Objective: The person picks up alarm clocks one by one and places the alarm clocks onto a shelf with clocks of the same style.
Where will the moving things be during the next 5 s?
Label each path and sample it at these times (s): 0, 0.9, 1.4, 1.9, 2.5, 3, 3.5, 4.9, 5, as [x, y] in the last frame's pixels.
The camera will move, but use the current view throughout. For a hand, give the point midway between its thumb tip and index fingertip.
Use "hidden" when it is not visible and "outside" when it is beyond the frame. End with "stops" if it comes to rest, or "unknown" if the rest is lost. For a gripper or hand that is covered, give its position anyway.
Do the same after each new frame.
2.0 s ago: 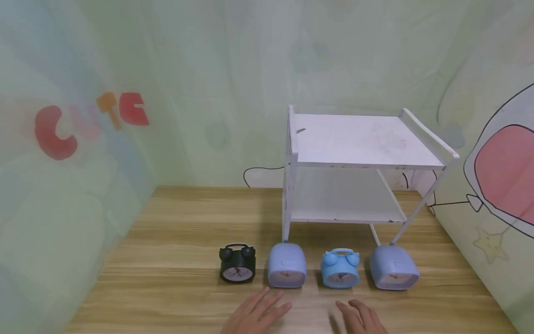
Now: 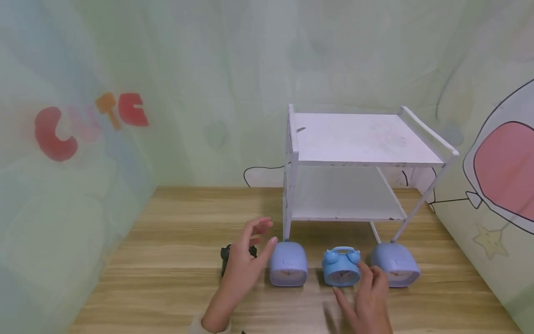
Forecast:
light blue twin-bell alarm clock: [341, 268] [341, 268] [341, 268] [341, 268] [340, 265] [340, 264] [345, 263] [388, 217] [390, 213]
left hand: [265, 227] [276, 186] [289, 181] [289, 183] stops
right hand: [337, 273] [329, 262] [328, 260] [324, 260] [324, 264] [326, 265] [330, 263] [373, 217] [375, 211]

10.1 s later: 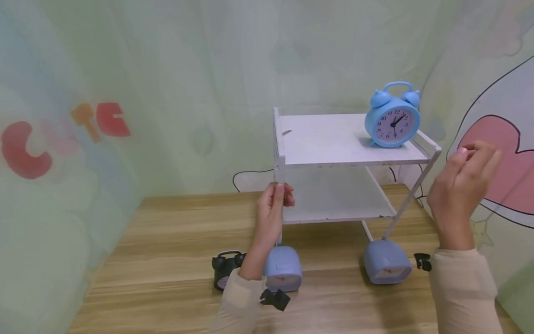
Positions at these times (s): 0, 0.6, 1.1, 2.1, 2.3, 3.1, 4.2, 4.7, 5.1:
black twin-bell alarm clock: [226, 270] [226, 270] [226, 270] [226, 270] [226, 270] [234, 266] [239, 255] hidden [310, 236]
left hand: [278, 188] [272, 191] [249, 217] [227, 253] [226, 257] [221, 259] [216, 249] [237, 231] [262, 218]
right hand: [448, 147] [423, 168] [410, 179] [398, 181] [398, 182] [401, 189] stops

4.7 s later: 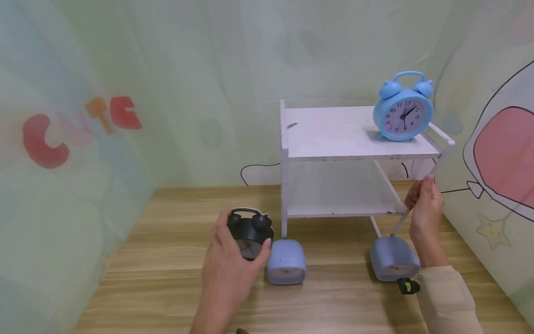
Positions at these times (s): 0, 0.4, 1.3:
black twin-bell alarm clock: [250, 235] [277, 225] [341, 176]
left hand: [240, 224] [263, 211] [320, 159]

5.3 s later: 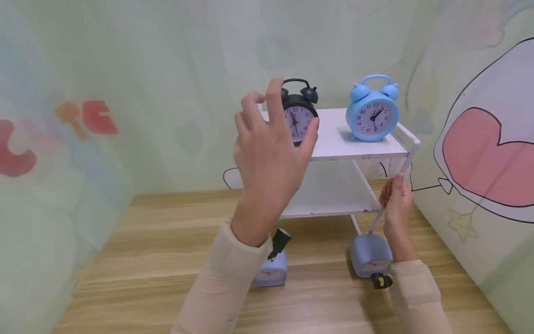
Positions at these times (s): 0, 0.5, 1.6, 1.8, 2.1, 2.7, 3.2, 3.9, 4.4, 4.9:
lavender square alarm clock: [271, 268] [271, 268] [271, 268] [271, 268] [271, 268] [268, 257] [267, 256] [290, 252] [316, 232] [335, 209]
left hand: [289, 102] [274, 172] [270, 242] [271, 247] [270, 249] [270, 254] [269, 255] [292, 252] [318, 233] [334, 208]

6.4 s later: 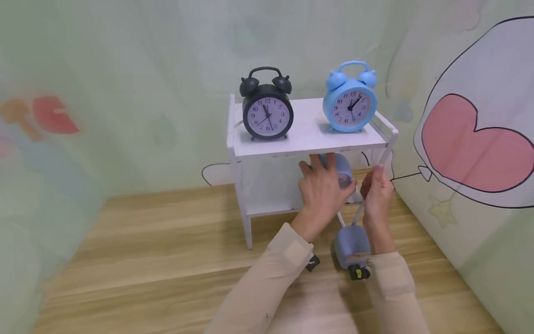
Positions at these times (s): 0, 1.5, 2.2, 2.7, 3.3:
left hand: [331, 167] [336, 164] [308, 195] [259, 192] [227, 174]

